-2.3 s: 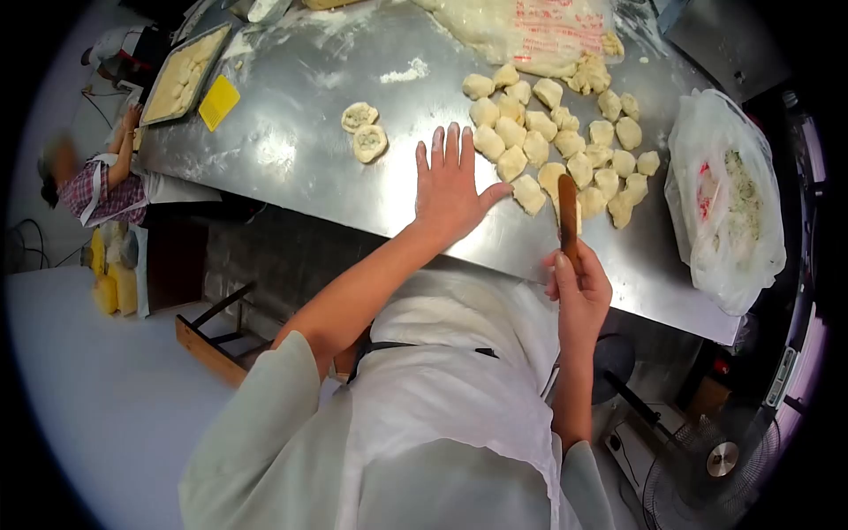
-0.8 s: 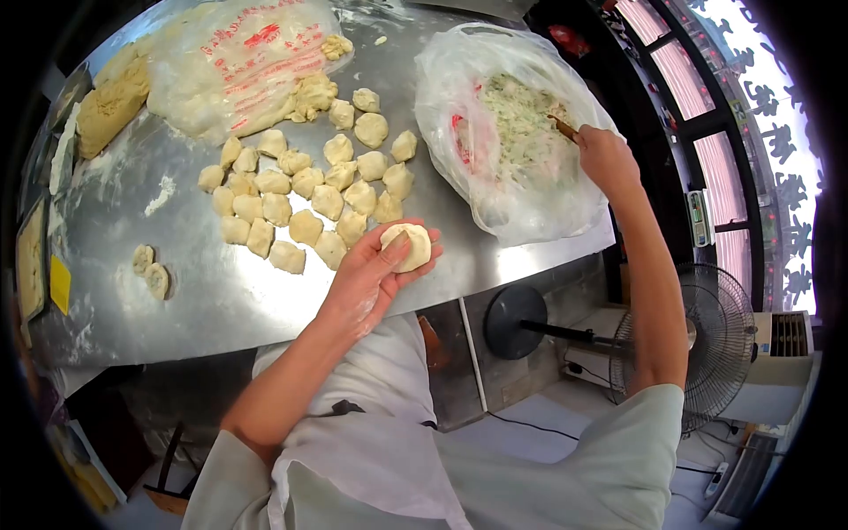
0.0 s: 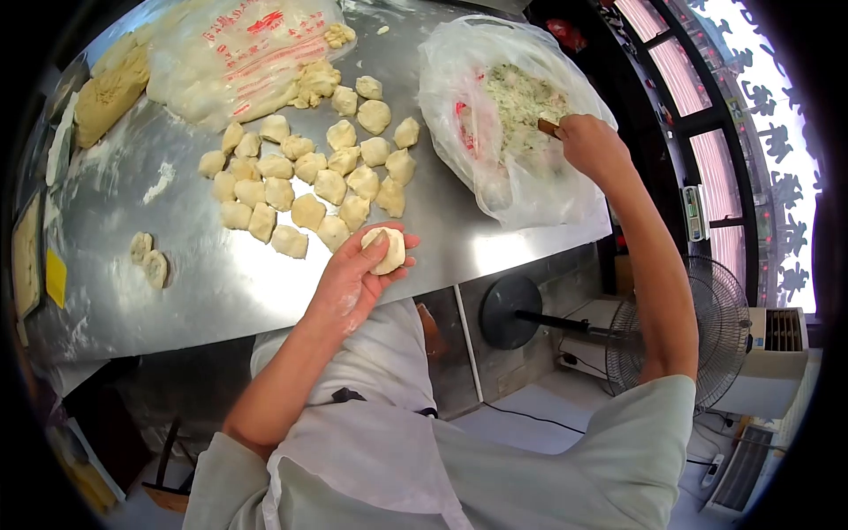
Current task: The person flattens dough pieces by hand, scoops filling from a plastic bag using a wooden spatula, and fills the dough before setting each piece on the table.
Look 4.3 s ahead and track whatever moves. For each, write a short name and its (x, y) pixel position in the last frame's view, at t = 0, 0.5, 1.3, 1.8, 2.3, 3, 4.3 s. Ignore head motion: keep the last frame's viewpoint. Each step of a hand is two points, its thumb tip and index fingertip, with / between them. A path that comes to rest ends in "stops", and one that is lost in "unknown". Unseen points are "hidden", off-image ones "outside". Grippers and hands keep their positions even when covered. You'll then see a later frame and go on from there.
wooden spatula: (550, 129) (551, 136) (319, 260) (293, 274) (324, 278) (323, 280) (327, 271)
dough piece: (384, 249) (378, 229) (287, 217) (237, 275) (161, 233) stops
dough piece: (235, 215) (235, 215) (235, 215) (235, 215) (235, 215) (227, 267) (222, 286)
left hand: (382, 236)/(398, 225) (352, 210)/(387, 203) (254, 219)/(266, 197) (201, 280)/(213, 263) (219, 291)/(231, 280) (214, 268)/(211, 255) (216, 281)/(209, 284)
right hand: (565, 131)/(570, 137) (566, 149)/(561, 169) (345, 293)/(328, 259) (319, 304)/(302, 277) (338, 309)/(329, 285) (336, 310)/(329, 286) (335, 304)/(333, 277)

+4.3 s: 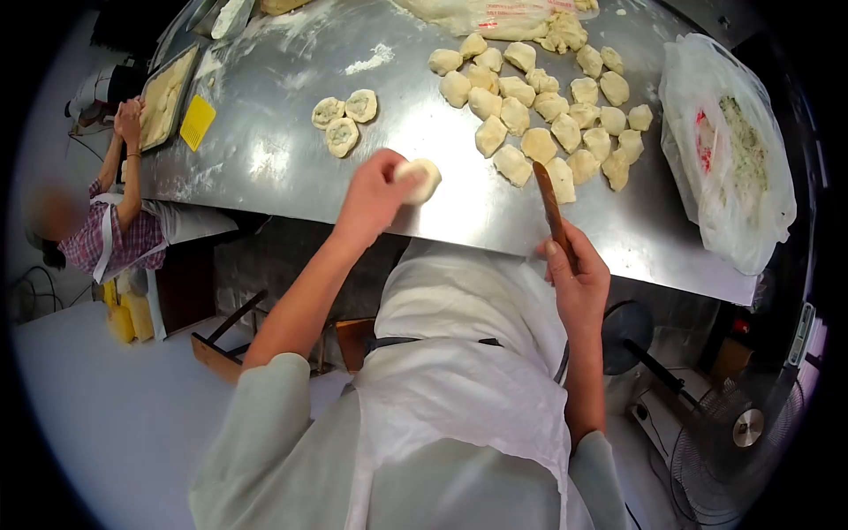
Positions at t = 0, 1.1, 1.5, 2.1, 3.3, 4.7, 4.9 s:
wooden spatula: (551, 209) (540, 202) (714, 199) (745, 156) (734, 166) (744, 193) (737, 181)
dough piece: (417, 180) (399, 183) (432, 183) (556, 225) (574, 229) (616, 172) (611, 184)
left hand: (420, 171)/(407, 172) (399, 175)/(392, 138) (447, 181)/(449, 170) (571, 208)/(576, 204) (582, 211)/(590, 214) (607, 140)/(627, 150) (602, 152)/(626, 165)
right hand: (548, 245)/(552, 218) (539, 239)/(541, 214) (705, 253)/(709, 223) (760, 178)/(759, 183) (740, 180)/(731, 195) (748, 209)/(740, 218) (742, 195)/(734, 203)

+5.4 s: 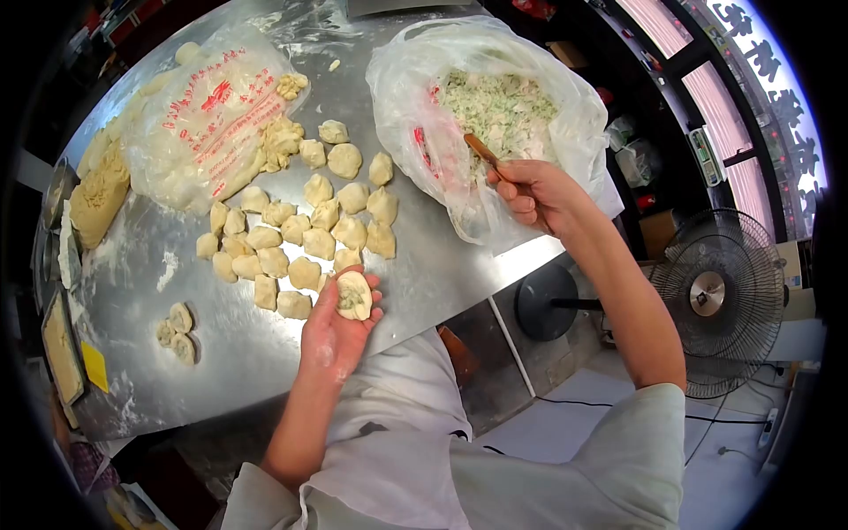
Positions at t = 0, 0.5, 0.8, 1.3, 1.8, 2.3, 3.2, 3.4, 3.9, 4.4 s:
wooden spatula: (486, 155) (481, 117) (453, 125) (274, 303) (246, 329) (298, 333) (326, 352) (328, 348) (316, 342) (314, 343)
dough piece: (352, 295) (352, 306) (316, 284) (251, 287) (228, 323) (182, 327) (153, 311) stops
dough piece: (207, 245) (207, 245) (207, 245) (207, 245) (207, 245) (207, 245) (190, 264) (237, 342) (246, 348) (256, 355)
left hand: (327, 280)/(356, 268) (324, 292)/(356, 280) (275, 274)/(311, 255) (229, 291)/(242, 268) (212, 326)/(212, 303) (158, 333)/(166, 315) (193, 263)/(186, 254) (239, 350)/(227, 331) (283, 326)/(232, 296) (255, 354)/(240, 335)
right hand: (502, 167)/(496, 177) (488, 127)/(480, 137) (472, 156)/(460, 165) (332, 337)/(285, 303) (284, 358)/(255, 331) (321, 366)/(310, 340) (344, 380)/(336, 356) (344, 375)/(337, 354) (332, 370)/(326, 347) (331, 370)/(323, 349)

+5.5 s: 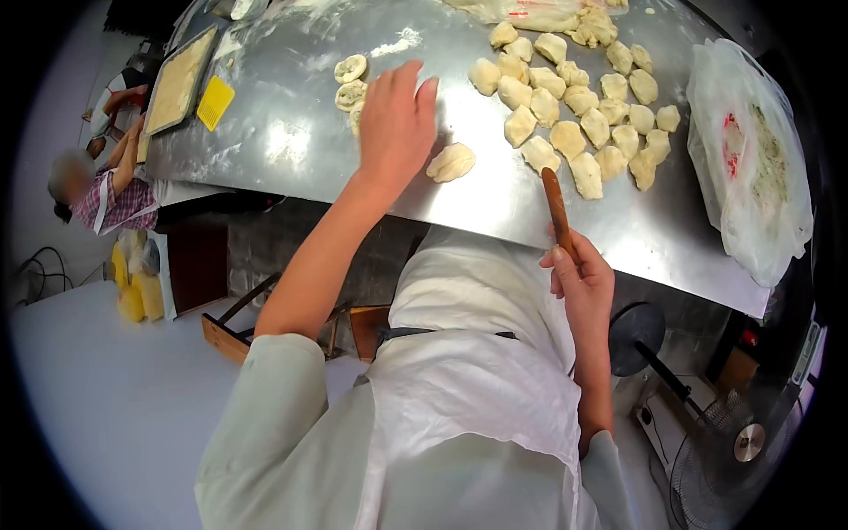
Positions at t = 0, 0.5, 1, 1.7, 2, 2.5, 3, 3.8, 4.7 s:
wooden spatula: (556, 212) (546, 194) (551, 212) (550, 209) (594, 196) (782, 181) (766, 161) (772, 181) (669, 187)
dough piece: (450, 163) (465, 174) (451, 184) (454, 181) (455, 180) (535, 181) (573, 217) (605, 213) (603, 113)
left hand: (434, 88)/(418, 69) (469, 114)/(469, 90) (471, 195)/(448, 148) (499, 188)/(479, 120) (454, 165)/(452, 124) (539, 176)/(534, 171) (580, 209)/(591, 202) (606, 197)/(614, 189) (596, 107)/(602, 90)
right hand: (554, 251)/(554, 227) (546, 237)/(546, 210) (550, 249)/(549, 226) (546, 250)/(545, 226) (596, 243)/(594, 213) (790, 208)/(787, 208) (777, 186)/(776, 184) (777, 196)/(771, 206) (677, 236)/(684, 193)

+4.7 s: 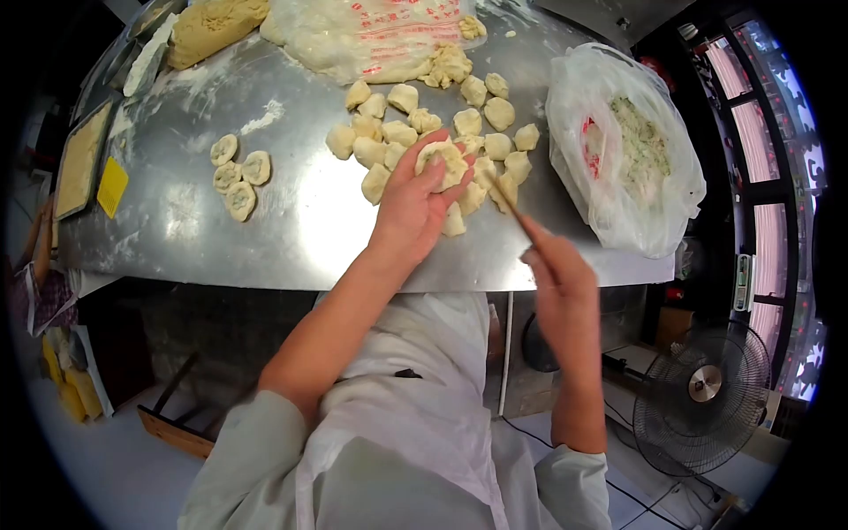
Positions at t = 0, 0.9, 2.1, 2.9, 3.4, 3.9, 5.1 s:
wooden spatula: (517, 215) (630, 140) (627, 172) (644, 143) (623, 133) (647, 157) (450, 239)
dough piece: (441, 164) (453, 241) (457, 240) (459, 239) (459, 245) (461, 209) (272, 147)
left hand: (437, 157)/(445, 136) (442, 213)/(475, 217) (447, 218)/(476, 216) (452, 217)/(480, 215) (455, 223)/(479, 221) (443, 184)/(478, 183) (252, 132)/(271, 121)
right hand: (533, 256)/(531, 217) (650, 163)/(646, 159) (640, 184)/(642, 193) (654, 161)/(654, 169) (635, 162)/(635, 161) (656, 189)/(660, 174) (454, 256)/(441, 265)

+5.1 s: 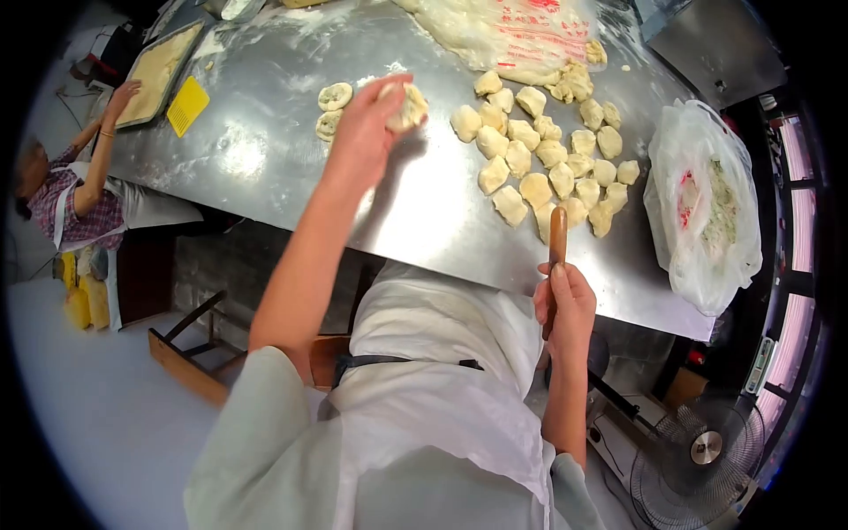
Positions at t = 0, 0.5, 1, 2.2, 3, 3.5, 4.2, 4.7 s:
wooden spatula: (558, 249) (575, 261) (562, 255) (729, 195) (726, 221) (712, 207) (706, 238) (580, 234)
dough piece: (404, 107) (372, 90) stops
dough piece: (465, 122) (473, 125) (441, 188) (543, 241) (545, 264) (544, 263) (609, 217) (545, 179)
left hand: (393, 86)/(413, 81) (468, 134)/(477, 105) (438, 174)/(435, 139) (562, 238)/(565, 231) (565, 256)/(571, 250) (562, 255)/(569, 248) (612, 196)/(629, 198) (552, 171)/(559, 156)
right hand: (559, 265)/(542, 271) (575, 280)/(557, 281) (562, 275)/(544, 277) (737, 216)/(736, 214) (731, 235)/(730, 240) (717, 223)/(718, 225) (708, 259)/(704, 252) (588, 279)/(592, 246)

